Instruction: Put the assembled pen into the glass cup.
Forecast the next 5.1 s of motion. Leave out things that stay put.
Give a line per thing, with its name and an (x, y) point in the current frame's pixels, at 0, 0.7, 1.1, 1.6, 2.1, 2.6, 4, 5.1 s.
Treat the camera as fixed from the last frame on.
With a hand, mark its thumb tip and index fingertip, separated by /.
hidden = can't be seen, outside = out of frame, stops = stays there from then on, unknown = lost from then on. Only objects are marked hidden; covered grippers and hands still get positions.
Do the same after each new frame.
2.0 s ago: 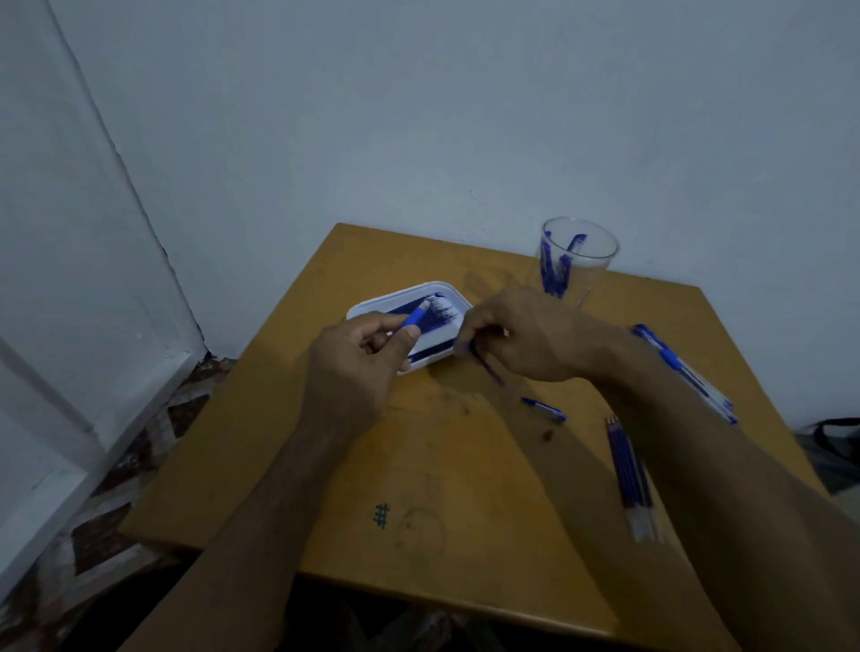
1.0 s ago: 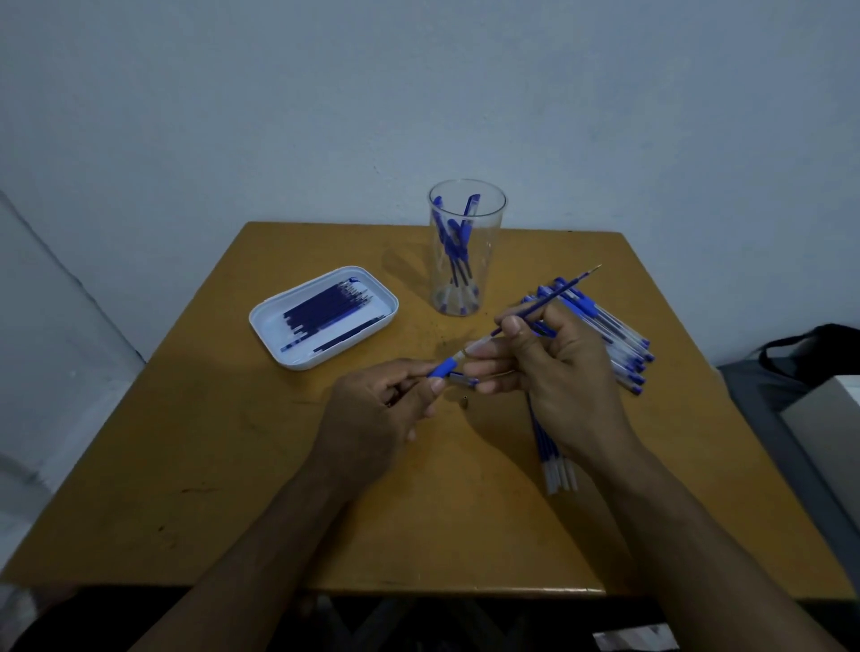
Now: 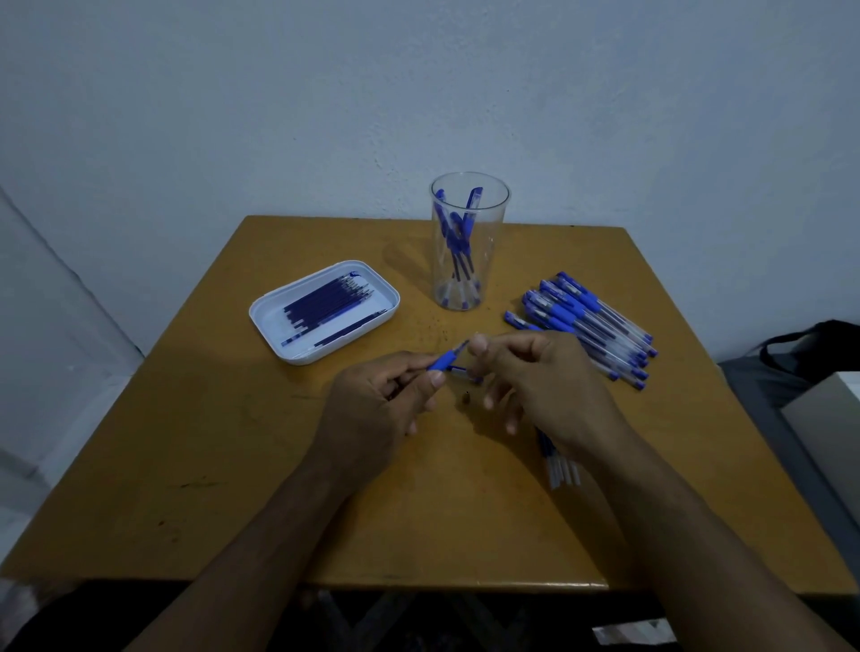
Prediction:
clear pen with blue grip: (422, 374) (433, 382) (435, 384) (433, 384) (433, 384) (432, 385) (420, 365) (441, 370)
blue pen cap: (464, 372) (464, 372) (464, 372) (464, 372) (464, 372) hidden (486, 331) (483, 338)
small metal pen tip: (466, 398) (482, 353) (480, 358) (474, 359) (476, 360) (476, 361) (453, 333) hidden
left hand: (437, 375)/(446, 357) (444, 385)/(453, 366) (448, 388)/(453, 365) (445, 388)/(451, 361) (445, 388)/(449, 363) (446, 388)/(450, 363) (423, 370)/(431, 345) (442, 378)/(447, 354)
right hand: (478, 343)/(470, 361) (502, 341)/(494, 336) (490, 353)/(481, 352) (486, 333)/(483, 365) (478, 358)/(473, 350) (477, 364)/(471, 361) (491, 336)/(496, 313) (478, 347)/(490, 331)

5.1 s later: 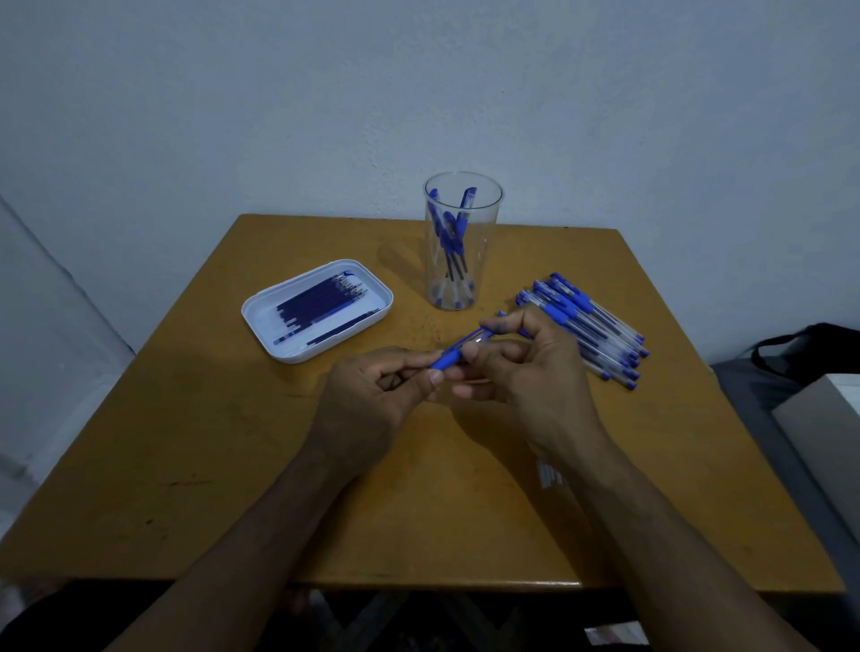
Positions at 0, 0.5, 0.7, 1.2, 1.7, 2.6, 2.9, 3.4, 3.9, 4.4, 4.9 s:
clear pen with blue grip: (433, 368) (475, 318) (508, 218) (476, 172) (456, 236) (469, 237) stops
blue pen cap: (476, 337) (503, 280) (536, 181) (489, 124) (461, 198) hidden hidden hidden hidden hidden hidden
clear pen with blue grip: hidden hidden hidden (544, 337) (544, 337) (544, 337) (538, 342) (532, 319) (431, 382) (428, 383) (426, 389)
blue pen cap: hidden hidden hidden (513, 319) (513, 319) (513, 319) (509, 324) (501, 298) (470, 353) (467, 362) (466, 369)
left hand: (434, 377)/(439, 353) (418, 368)/(421, 334) (449, 360)/(440, 320) (453, 350)/(449, 321) (452, 350)/(447, 319) (453, 351)/(447, 320) (453, 350)/(448, 319) (440, 349)/(441, 330) (425, 369)/(434, 376) (429, 389)/(443, 393) (429, 390)/(443, 400)
right hand: (469, 346)/(482, 330) (490, 294)/(505, 261) (525, 197)/(546, 160) (490, 128)/(489, 111) (475, 183)/(468, 190) (536, 334)/(534, 331) (526, 336)/(533, 330) (512, 315)/(493, 282) (448, 356)/(459, 351) (457, 371)/(451, 367) (457, 373)/(451, 373)

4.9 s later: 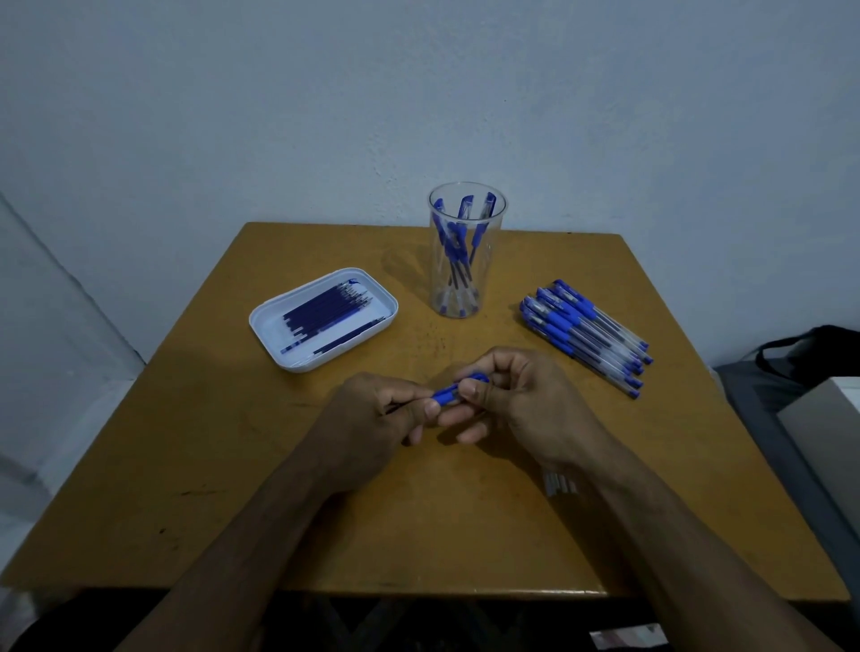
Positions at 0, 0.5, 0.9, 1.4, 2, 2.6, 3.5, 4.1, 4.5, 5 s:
clear pen with blue grip: (433, 401) (413, 386) (403, 378) (412, 393) (422, 405) (419, 406) (417, 400) (403, 381) (410, 387) (413, 393)
blue pen cap: (472, 382) (488, 353) (457, 392) (453, 381) stops
small metal pen tip: hidden (446, 361) (434, 352) (453, 370) (467, 389) (458, 391) (467, 373) (457, 406) stops
blue ink refill with clear end: hidden hidden hidden hidden hidden hidden hidden (441, 352) (450, 362) (540, 342)
left hand: (435, 400)/(448, 410) (418, 378)/(431, 385) (408, 372)/(416, 361) (428, 394)/(433, 373) (442, 403)/(452, 385) (440, 404)/(445, 383) (433, 399)/(440, 380) (417, 378)/(422, 360) (426, 386)/(434, 364) (434, 391)/(438, 366)
right hand: (463, 384)/(457, 382) (488, 350)/(479, 347) (467, 386)/(461, 378) (480, 358)/(466, 361) (457, 392)/(453, 382) (456, 377)/(460, 381) (472, 367)/(469, 370) (452, 399)/(447, 388) (461, 364)/(449, 358) (573, 307)/(566, 306)

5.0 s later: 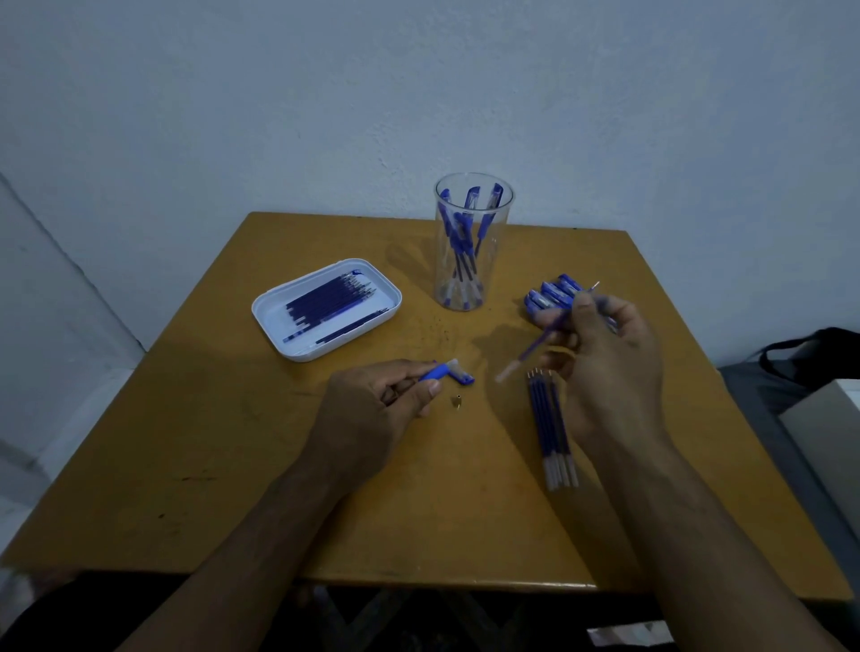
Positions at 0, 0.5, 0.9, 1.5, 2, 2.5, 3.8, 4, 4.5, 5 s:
clear pen with blue grip: (417, 382) (419, 384) (419, 385) (420, 385) (421, 385) (421, 386) (203, 314) (212, 314) (238, 307) (341, 344)
blue ink refill with clear end: (546, 335) (519, 435) (502, 429) (529, 439) (532, 441) (533, 441) hidden hidden hidden (531, 441)
blue ink refill: hidden hidden hidden hidden hidden hidden hidden (329, 331) (326, 318) (424, 352)
left hand: (437, 382)/(441, 356) (437, 385)/(442, 359) (437, 385)/(441, 361) (439, 384)/(441, 358) (439, 386)/(440, 361) (438, 386)/(443, 359) (215, 299)/(217, 297) (220, 302)/(227, 296) (244, 297)/(251, 288) (354, 340)/(360, 327)
right hand: (579, 299)/(573, 298) (512, 386)/(509, 380) (489, 396)/(486, 366) (513, 420)/(499, 385) (517, 418)/(502, 385) (514, 416)/(502, 384) (338, 330)/(317, 332) (332, 329)/(317, 330) (326, 320)/(313, 318) (417, 351)/(404, 345)

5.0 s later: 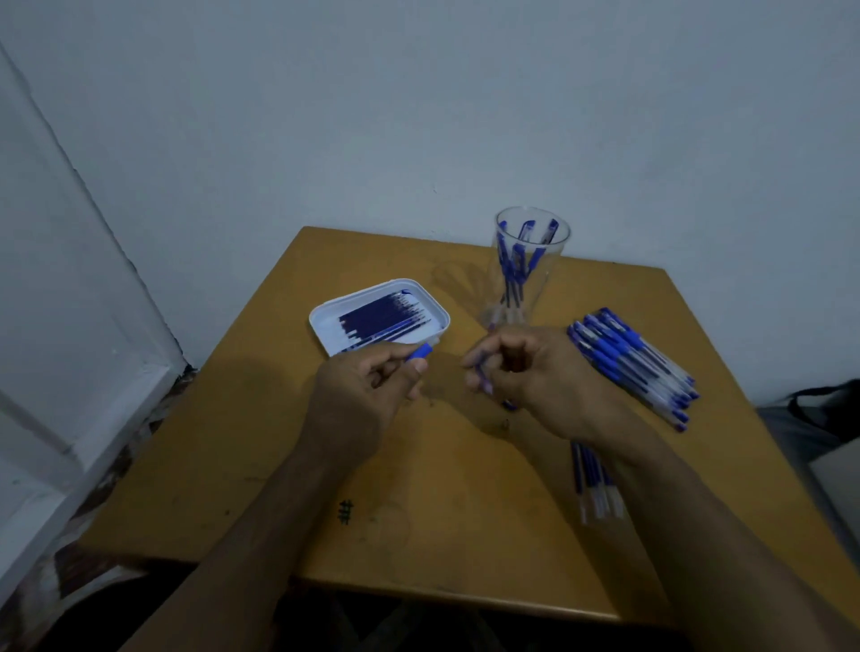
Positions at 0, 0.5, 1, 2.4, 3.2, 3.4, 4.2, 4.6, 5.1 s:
clear pen with blue grip: (406, 362) (477, 399) (481, 402) (483, 404) (484, 411) (484, 411) (480, 412) (443, 375) (467, 387)
blue pen cap: (502, 398) (502, 398) (502, 398) (502, 398) (502, 398) (502, 398) (502, 398) (494, 394) (539, 373)
small metal pen tip: (504, 425) (504, 425) (504, 425) (536, 381) (528, 394) (530, 393) (516, 401) (468, 346) (499, 360)
blue ink refill: (484, 375) (591, 344) (576, 356) (520, 389) hidden hidden hidden hidden hidden
left hand: (417, 359)/(425, 347) (492, 401)/(503, 384) (497, 405)/(505, 386) (495, 410)/(502, 388) (501, 415)/(508, 393) (501, 414)/(511, 393) (496, 413)/(504, 390) (454, 372)/(449, 354) (475, 389)/(481, 366)
right hand: (477, 373)/(465, 368) (560, 361)/(546, 357) (552, 370)/(539, 370) (544, 382)/(537, 379) (536, 372)/(537, 411) (527, 392)/(523, 391) (517, 384)/(517, 396) (502, 401)/(510, 392) (546, 373)/(549, 359)

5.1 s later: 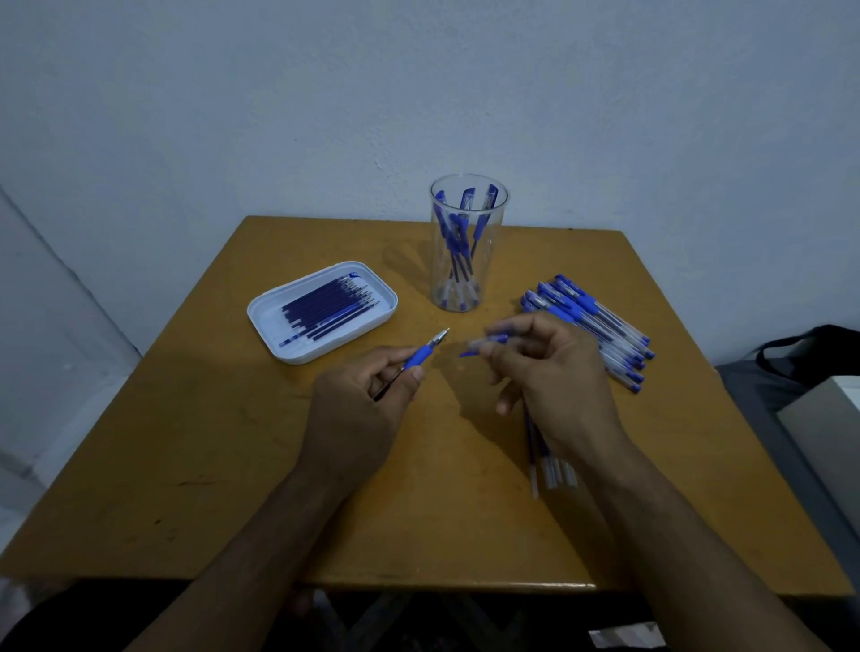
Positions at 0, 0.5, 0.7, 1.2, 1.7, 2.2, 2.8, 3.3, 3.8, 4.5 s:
clear pen with blue grip: (407, 367) (426, 375) (427, 374) (440, 376) (442, 378) (503, 309) (483, 183) (461, 241) hidden hidden
blue pen cap: (485, 345) (483, 345) (500, 334) (489, 344) (484, 352) (557, 272) (507, 113) hidden hidden hidden
small metal pen tip: (441, 336) (466, 348) (469, 347) hidden hidden hidden hidden hidden hidden hidden
capped clear and blue pen: hidden hidden hidden hidden hidden hidden hidden hidden (572, 326) (567, 305)
left hand: (416, 368)/(421, 343) (444, 376)/(447, 344) (443, 378)/(447, 342) (447, 379)/(453, 344) (445, 385)/(454, 353) (423, 356)/(418, 323) (460, 356)/(452, 320) stops
right hand: (486, 344)/(488, 330) (489, 345)/(491, 311) (503, 333)/(514, 297) (488, 349)/(492, 322) (477, 355)/(484, 329) (532, 286)/(551, 251) (498, 147)/(494, 119) (480, 184)/(476, 195) (554, 309)/(554, 316) (546, 285)/(555, 286)

